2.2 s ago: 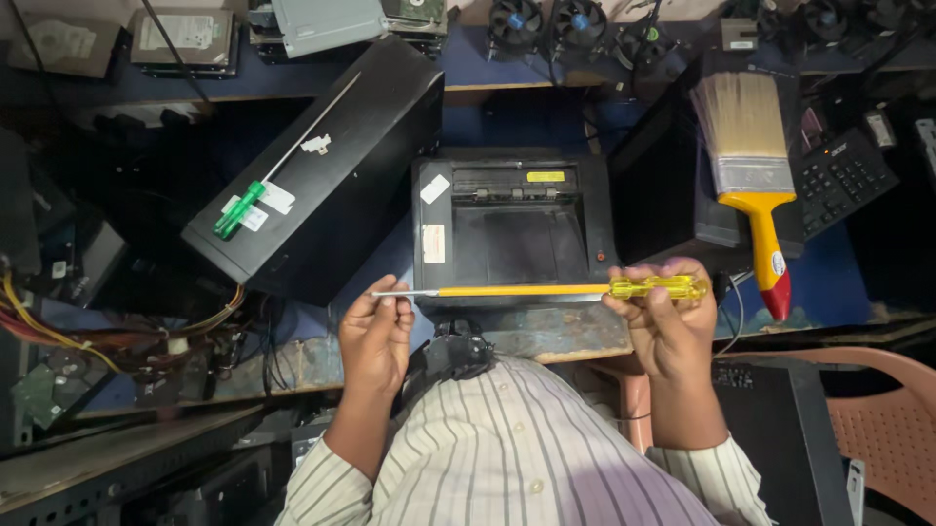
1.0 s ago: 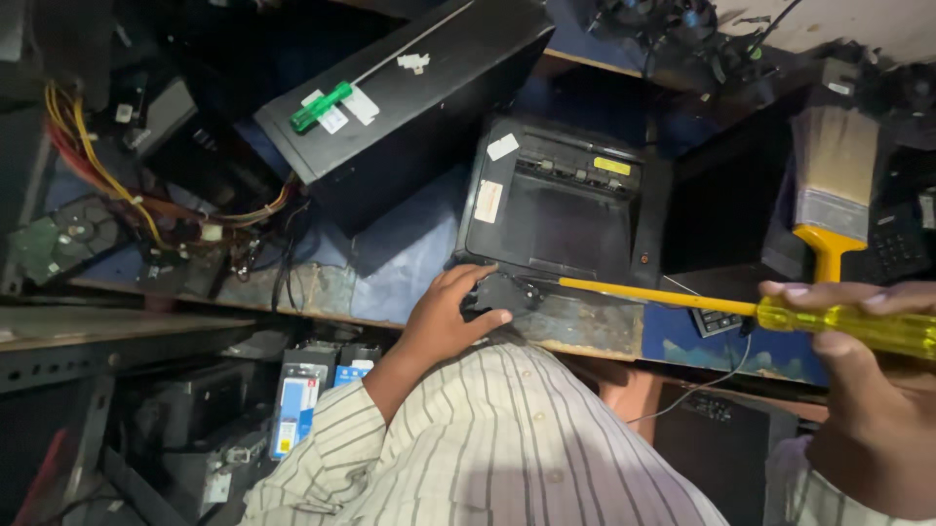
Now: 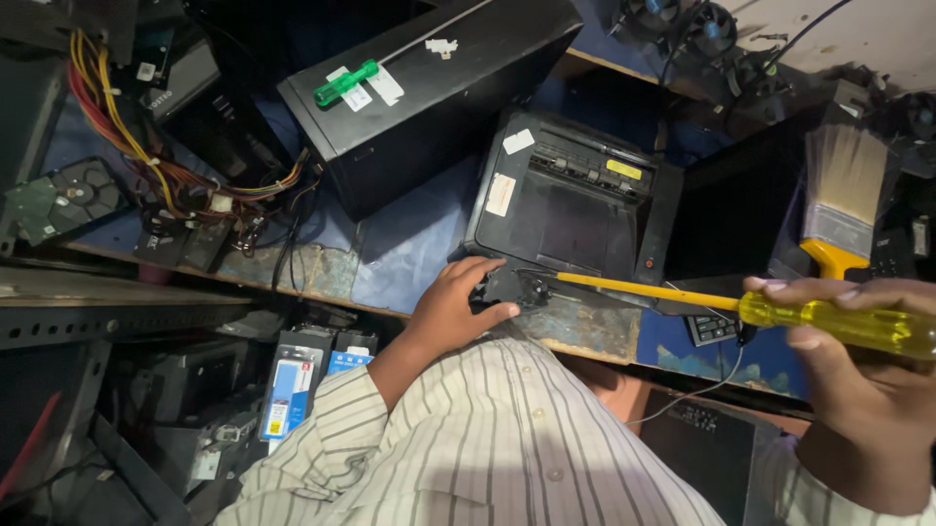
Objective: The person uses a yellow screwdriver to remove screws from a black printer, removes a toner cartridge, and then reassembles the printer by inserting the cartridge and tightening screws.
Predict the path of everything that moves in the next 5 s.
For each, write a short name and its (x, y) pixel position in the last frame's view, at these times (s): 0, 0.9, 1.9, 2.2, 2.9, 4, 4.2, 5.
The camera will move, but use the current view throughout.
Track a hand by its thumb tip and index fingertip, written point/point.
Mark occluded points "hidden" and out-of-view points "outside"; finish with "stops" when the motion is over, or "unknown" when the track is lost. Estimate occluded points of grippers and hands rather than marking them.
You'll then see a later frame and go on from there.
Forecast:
yellow screwdriver: (727, 302) (675, 189) (575, 65) (567, 1) outside (712, 56) (728, 87) (758, 178)
black toner cartridge: (512, 291) (530, 273) (487, 220) (495, 197) (510, 180) (557, 201) (565, 218) (578, 267)
left hand: (514, 313)/(501, 261) (542, 241)/(538, 229) (489, 180)/(492, 171) (495, 162)/(492, 144) (510, 138)/(509, 130) (567, 177)/(560, 153) (575, 192)/(565, 175) (584, 243)/(581, 229)
right hand: (799, 324)/(840, 297) (672, 124)/(749, 120) (520, 55)/outside outside outside (689, 44)/(730, 10) (687, 60)/(763, 51) (725, 153)/(796, 144)

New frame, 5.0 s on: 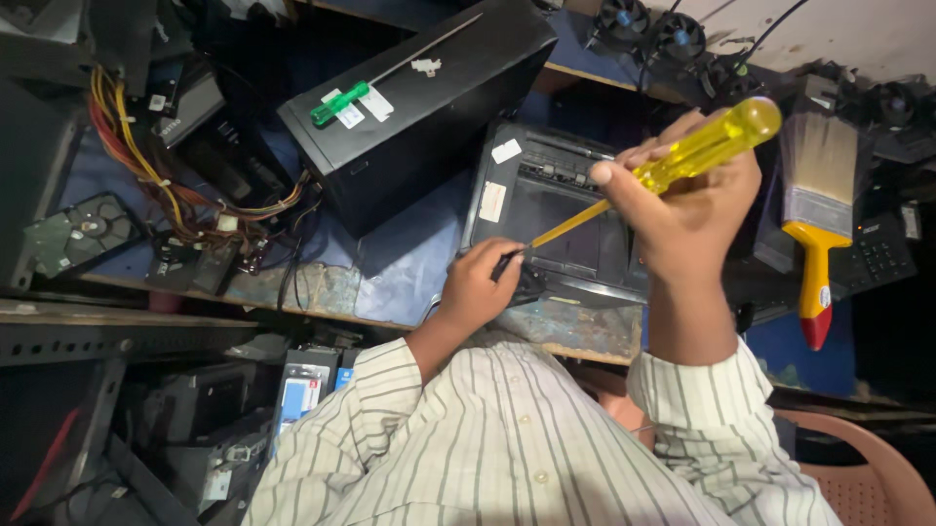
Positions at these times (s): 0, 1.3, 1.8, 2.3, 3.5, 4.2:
yellow screwdriver: (636, 187) (633, 203) (623, 208) (828, 343) (647, 350) (666, 328)
black toner cartridge: (522, 283) (518, 316) (519, 288) (543, 274) (624, 338) (607, 327)
left hand: (520, 259)/(516, 246) (536, 304)/(508, 260) (538, 285)/(508, 241) (557, 294)/(541, 248) (632, 344)/(606, 321) (554, 322)/(548, 312)
right hand: (602, 166)/(665, 153) (626, 214)/(651, 204) (621, 211)/(643, 198) (861, 301)/(880, 279) (738, 344)/(726, 332) (681, 351)/(676, 335)

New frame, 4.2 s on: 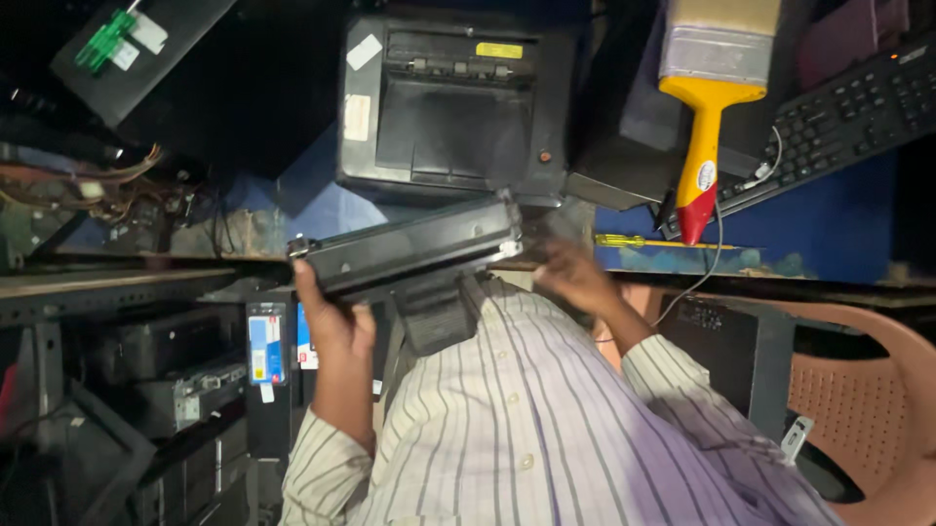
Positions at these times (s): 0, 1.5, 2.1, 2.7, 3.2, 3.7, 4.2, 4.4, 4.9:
black toner cartridge: (409, 256) (451, 315) (473, 287) (404, 201) (440, 73) (440, 81) stops
black laser printer: (453, 110) (453, 110) (453, 110) (453, 110) (453, 110) (453, 110) (434, 124) (429, 124) (421, 121)
left hand: (296, 262)/(317, 248) (327, 268)/(324, 252) (345, 210)/(332, 200) (250, 230)/(270, 211) (289, 162)/(284, 150) (321, 156)/(295, 140) (320, 171)/(291, 166) (317, 170)/(289, 167) (311, 154)/(285, 147)
right hand: (528, 272)/(540, 251) (413, 386)/(412, 356) (436, 330)/(439, 304) (389, 270)/(389, 235) (390, 119)/(383, 102) (462, 148)/(473, 143) (453, 186)/(481, 180) (447, 189)/(475, 183) (444, 180)/(470, 175)

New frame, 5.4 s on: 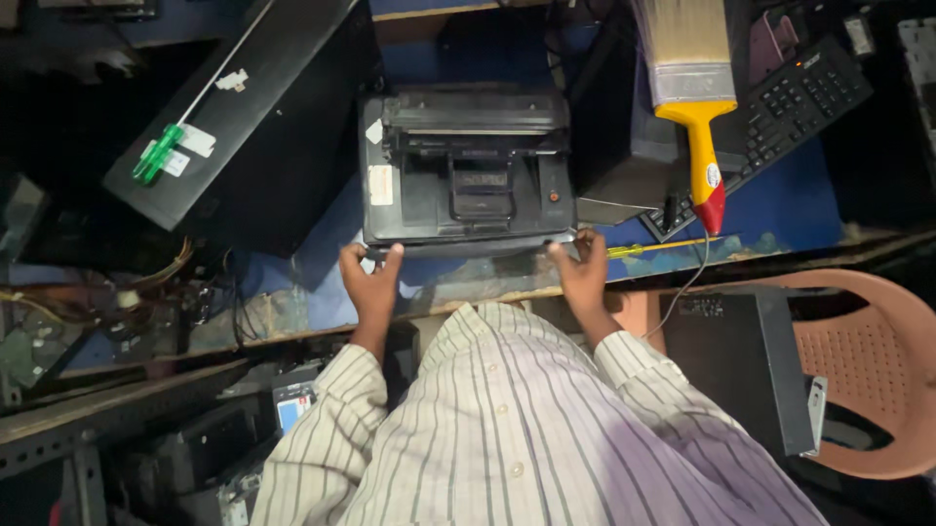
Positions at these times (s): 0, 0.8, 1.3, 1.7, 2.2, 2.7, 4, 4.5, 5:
black toner cartridge: (477, 134) (477, 134) (477, 134) (477, 161) (467, 314) (466, 319) (468, 283) (470, 284) (468, 276)
left hand: (406, 219)/(364, 226) (396, 320)/(370, 314) (383, 381)/(349, 363) (360, 431)/(354, 415) (430, 457)/(439, 420) (453, 417)/(460, 398) (450, 339)/(459, 322) (453, 324)/(462, 308) (467, 320)/(468, 306)
right hand: (540, 229)/(573, 214) (517, 322)/(530, 311) (478, 245)/(457, 244) (435, 272)/(429, 252) (454, 439)/(445, 417) (448, 417)/(437, 401) (451, 341)/(440, 331) (453, 330)/(442, 320) (461, 293)/(443, 294)

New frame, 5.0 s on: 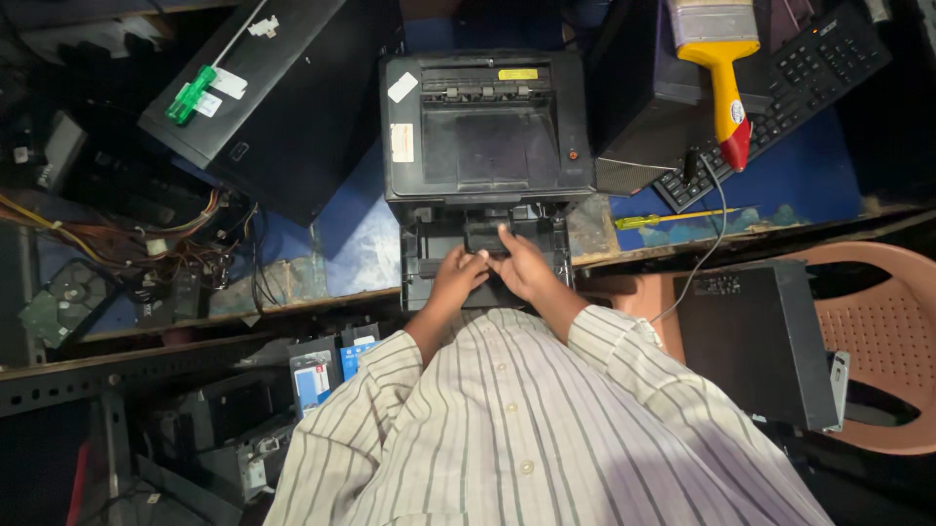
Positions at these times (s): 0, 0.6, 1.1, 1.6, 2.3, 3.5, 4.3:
black toner cartridge: (488, 228) (502, 206) (507, 177) (511, 170) hidden hidden hidden
left hand: (500, 226)/(498, 220) (509, 188)/(505, 178) (514, 156)/(504, 153) (515, 142)/(504, 149) (493, 163)/(477, 151) (450, 194)/(411, 189) (486, 137)/(401, 103)
right hand: (493, 206)/(475, 209) (517, 179)/(500, 182) (519, 154)/(510, 137) (523, 125)/(510, 121) (597, 127)/(519, 137) (601, 99)/(539, 135) (598, 178)/(624, 159)

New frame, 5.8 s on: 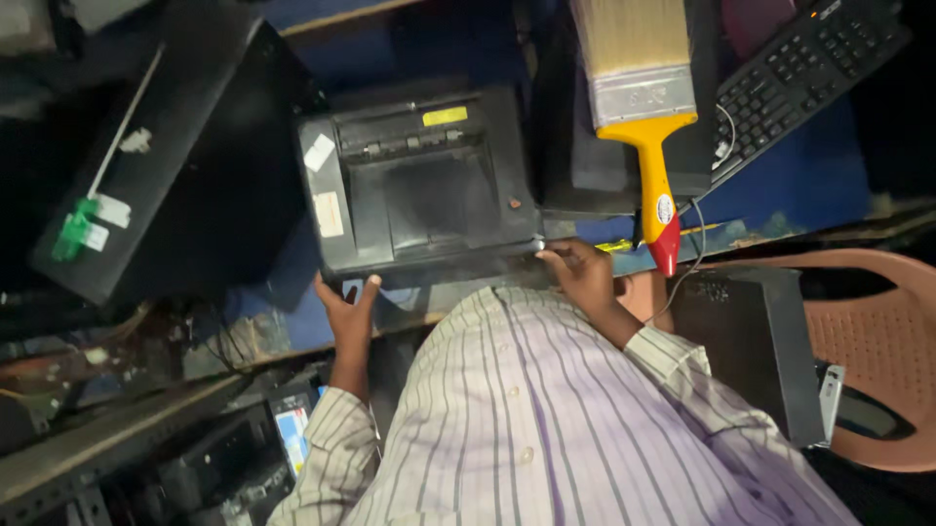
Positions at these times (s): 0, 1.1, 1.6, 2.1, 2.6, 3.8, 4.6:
black laser printer: (421, 190) (440, 176) (405, 196) (393, 243) (385, 271) (367, 320) (336, 277)
left hand: (379, 261)/(313, 246) (472, 214)/(462, 188) (351, 229)/(309, 225) (345, 285)/(307, 283) (342, 318)/(304, 315) (303, 289)/(260, 251) (266, 272)/(208, 238)
right hand: (538, 245)/(544, 233) (522, 234)/(541, 194) (483, 223)/(517, 231) (471, 269)/(506, 265) (462, 289)/(497, 278) (425, 282)/(460, 241) (405, 239)/(436, 182)

